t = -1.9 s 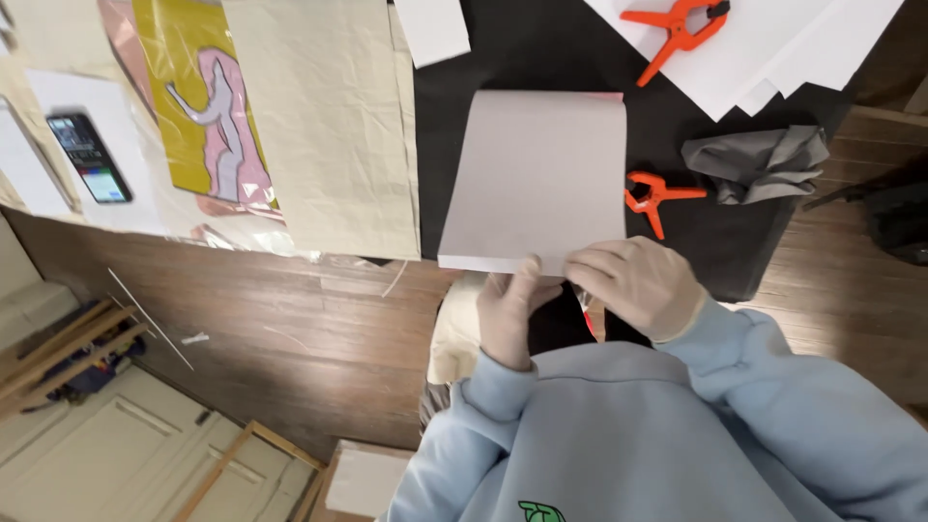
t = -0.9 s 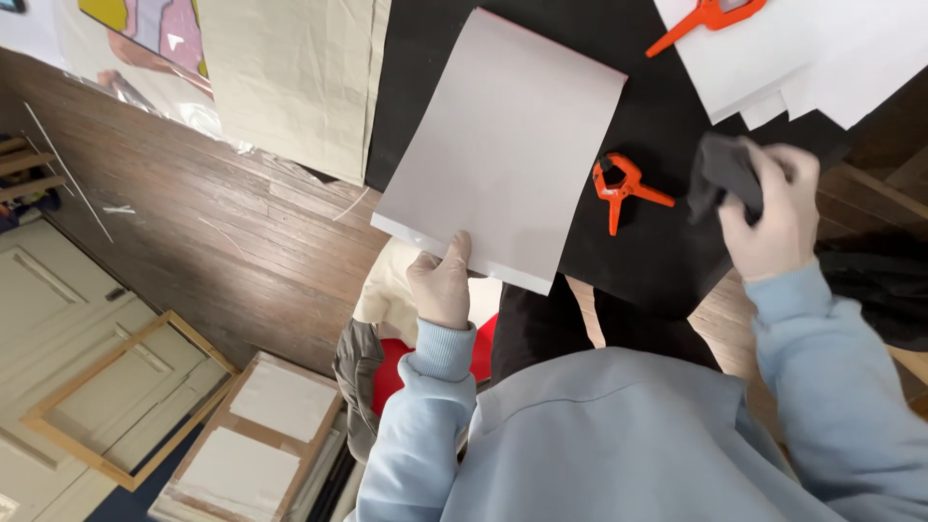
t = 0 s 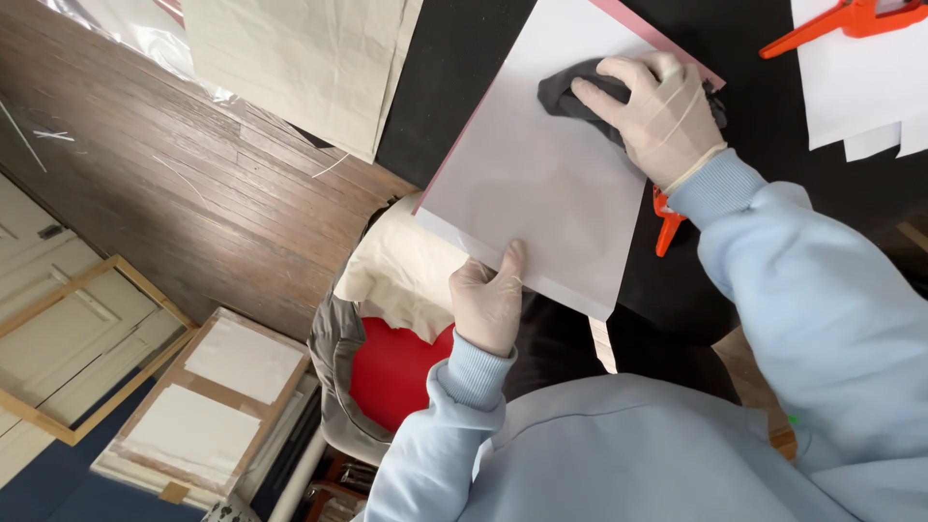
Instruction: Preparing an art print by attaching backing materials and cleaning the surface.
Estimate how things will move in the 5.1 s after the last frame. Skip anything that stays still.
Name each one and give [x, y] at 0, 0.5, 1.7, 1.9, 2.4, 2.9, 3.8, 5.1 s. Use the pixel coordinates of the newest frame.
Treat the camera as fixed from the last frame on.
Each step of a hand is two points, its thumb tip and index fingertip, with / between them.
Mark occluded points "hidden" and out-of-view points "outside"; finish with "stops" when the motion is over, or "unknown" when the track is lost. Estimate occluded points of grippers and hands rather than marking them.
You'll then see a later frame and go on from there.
white backing sheet: [544, 174] [542, 175] [554, 128] [550, 147] [548, 154] [532, 164] [514, 178] [495, 188]
dark grey wiping cloth: [587, 94] [571, 34] [576, 154] [664, 238] [723, 273] [609, 93] [519, 95] [495, 131]
left hand: [518, 245]/[522, 258] [512, 251]/[519, 259] [503, 246]/[508, 254] [497, 245]/[504, 255] [493, 243]/[495, 269] [487, 239]/[499, 270] [479, 249]/[491, 256] [462, 249]/[463, 252]
right hand: [624, 110]/[579, 90] [627, 51]/[575, 21] [624, 151]/[586, 128] [684, 242]/[657, 195] [746, 279]/[724, 222] [656, 115]/[619, 85] [547, 131]/[530, 78] [537, 148]/[498, 135]

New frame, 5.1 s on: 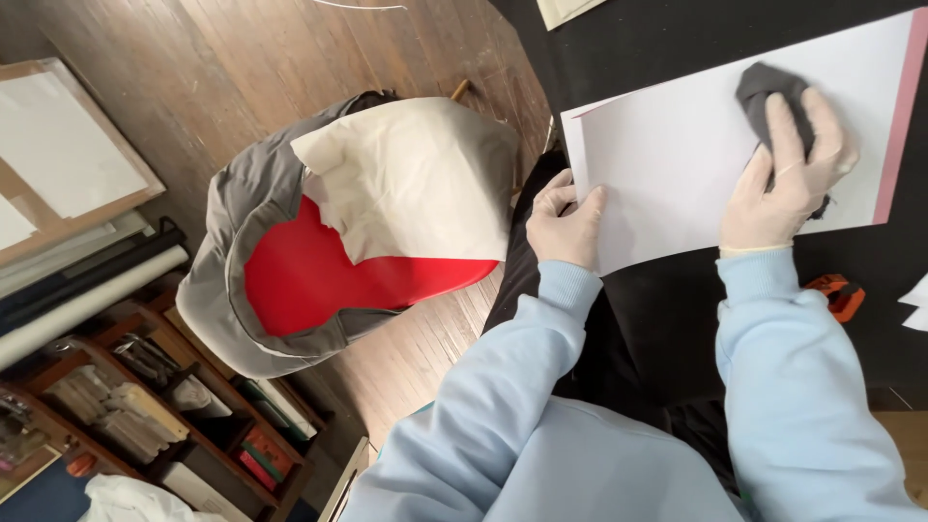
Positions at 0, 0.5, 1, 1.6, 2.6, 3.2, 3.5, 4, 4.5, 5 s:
white backing sheet: [703, 157] [716, 150] [711, 143] [694, 137] [744, 142] [768, 119] [745, 127] [768, 127] [855, 115] [917, 160]
dark grey wiping cloth: [771, 104] [822, 60] [831, 55] [743, 74] [808, 93] [655, 226] [825, 43] [607, 115] [782, 88] [824, 197]
left hand: [602, 189]/[592, 193] [614, 184]/[604, 189] [616, 180]/[603, 185] [609, 181]/[600, 187] [607, 175]/[595, 179] [609, 173]/[595, 174] [610, 175]/[597, 176] [599, 175]/[584, 169] [630, 140]/[647, 101] [746, 104]/[813, 48]
right hand: [768, 150]/[762, 110] [818, 127]/[829, 66] [830, 110]/[837, 52] [724, 146]/[750, 78] [789, 154]/[803, 94] [700, 254]/[673, 238] [799, 115]/[828, 53] [626, 154]/[614, 113] [805, 156]/[794, 112] [750, 186]/[732, 154]

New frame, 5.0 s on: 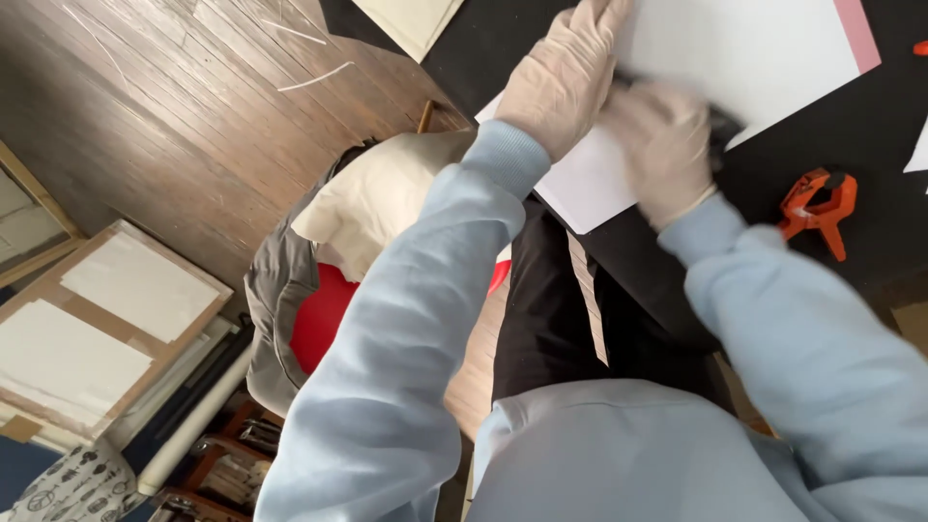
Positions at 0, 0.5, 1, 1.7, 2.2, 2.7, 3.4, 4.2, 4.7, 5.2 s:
white backing sheet: [696, 61] [696, 61] [650, 96] [836, 215] hidden hidden hidden hidden hidden hidden
pink art print: [857, 35] [857, 35] [857, 35] [857, 35] [645, 96] [667, 68] [668, 86] [668, 86] [668, 86] hidden
dark grey wiping cloth: [703, 116] [546, 318] [667, 320] [846, 320] hidden hidden [697, 243] [767, 54] [838, 330] [829, 196]
folded beige fabric: [409, 22] [409, 22] [409, 22] [409, 22] [409, 22] [409, 22] outside outside [721, 45] outside
left hand: [593, 59]/outside [575, 99]/[584, 38] [502, 167]/[484, 166] [676, 275]/[658, 267] [549, 205]/[513, 183] [557, 197]/[509, 176] outside [91, 16]/outside [464, 43]/[476, 6] [638, 111]/[657, 37]
right hand: [633, 131]/[600, 109] [577, 325]/[545, 318] [687, 277]/[673, 280] [850, 276]/[852, 264] unknown

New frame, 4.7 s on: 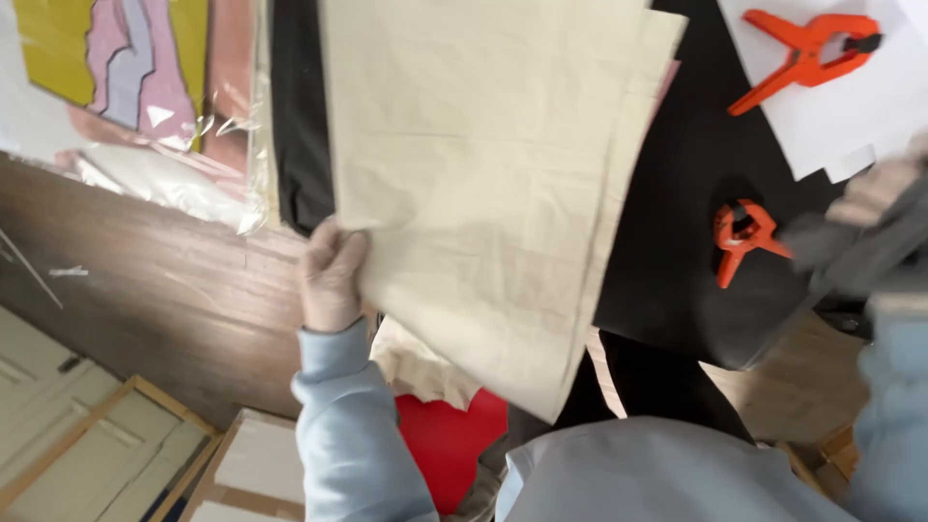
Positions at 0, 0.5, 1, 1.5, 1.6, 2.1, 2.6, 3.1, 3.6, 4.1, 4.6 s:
dark grey wiping cloth: [848, 249] [672, 195] [539, 152] [570, 47] [512, 164] outside [456, 33] [468, 75] [562, 164] [526, 278] [564, 249]
folded beige fabric: [486, 181] [589, 77] [356, 114] stops
left hand: [365, 238]/[362, 211] [527, 189]/[498, 146] [560, 205]/[524, 160] [560, 219]/[526, 170] [551, 223]/[523, 191] [551, 229]/[517, 182] [554, 230]/[521, 183] [532, 143]/[516, 101] [533, 54]/[550, 24] [517, 52]/[568, 20] [531, 56]/[556, 34]
right hand: outside/[927, 198] [676, 203]/[685, 143] [558, 181]/[544, 153] [577, 96]/[580, 74] [537, 185]/[528, 167] [536, 71]/[514, 53] [491, 49]/[455, 33] [485, 121]/[464, 89] [500, 204]/[495, 188] [493, 323]/[475, 321] [542, 295]/[514, 296]

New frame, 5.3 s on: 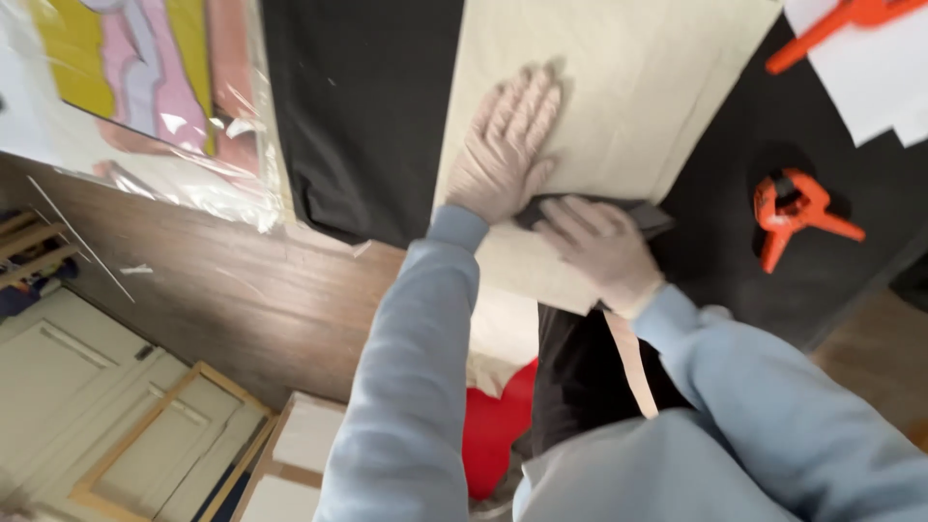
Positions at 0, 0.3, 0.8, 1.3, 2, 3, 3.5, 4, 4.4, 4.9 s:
dark grey wiping cloth: [602, 212] [675, 55] [592, 160] [554, 140] [471, 12] [480, 114] [546, 280] [575, 177] [595, 298] [615, 141]
left hand: [553, 166]/[550, 91] [564, 182]/[551, 95] [568, 213]/[528, 157] [576, 219]/[538, 163] [568, 212]/[534, 149] [633, 74]/outside [615, 99]/[594, 7] [578, 105]/[590, 44] [566, 136]/[570, 64] [529, 169]/[495, 113]
right hand: [564, 259]/[538, 227] [678, 86]/[655, 35] [575, 180]/[548, 151] [553, 166]/[519, 148] [480, 71]/[442, 68] [478, 197]/[461, 140] [504, 347]/[485, 333] [554, 242]/[514, 228] [594, 354]/[558, 347] [591, 167]/[565, 138]

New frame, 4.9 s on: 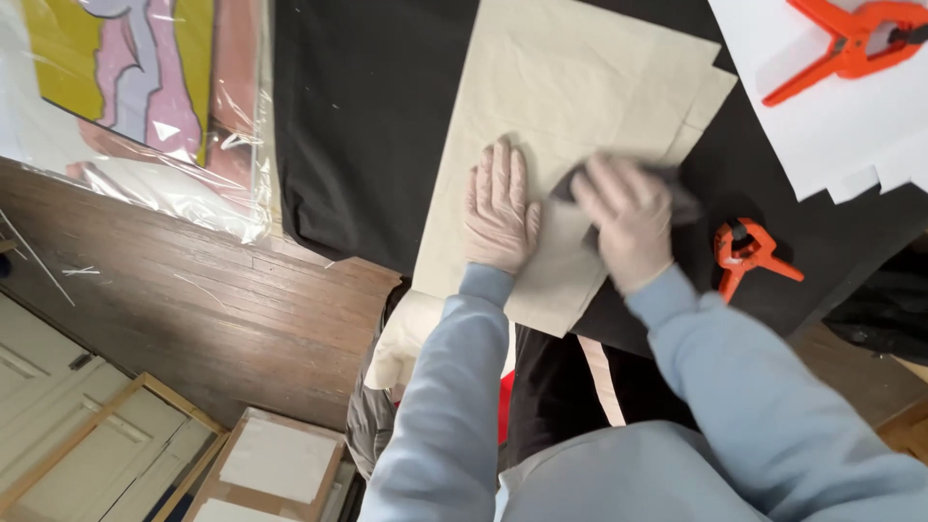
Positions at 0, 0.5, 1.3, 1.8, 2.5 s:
pink art print: hidden hidden [564, 205] [564, 205] [580, 227]
dark grey wiping cloth: [624, 186] [781, 196] [852, 244] stops
folded beige fabric: [566, 157] [560, 166] [348, 143] [362, 131] [362, 131]
left hand: [538, 200]/[512, 147] [496, 201]/[445, 168] [267, 164]/[246, 136] [482, 239]/[454, 198] [488, 258]/[482, 230]
right hand: [597, 206]/[577, 177] [816, 176]/[836, 126] [647, 274]/[664, 242] [622, 264]/[639, 233] [671, 277]/[670, 257]

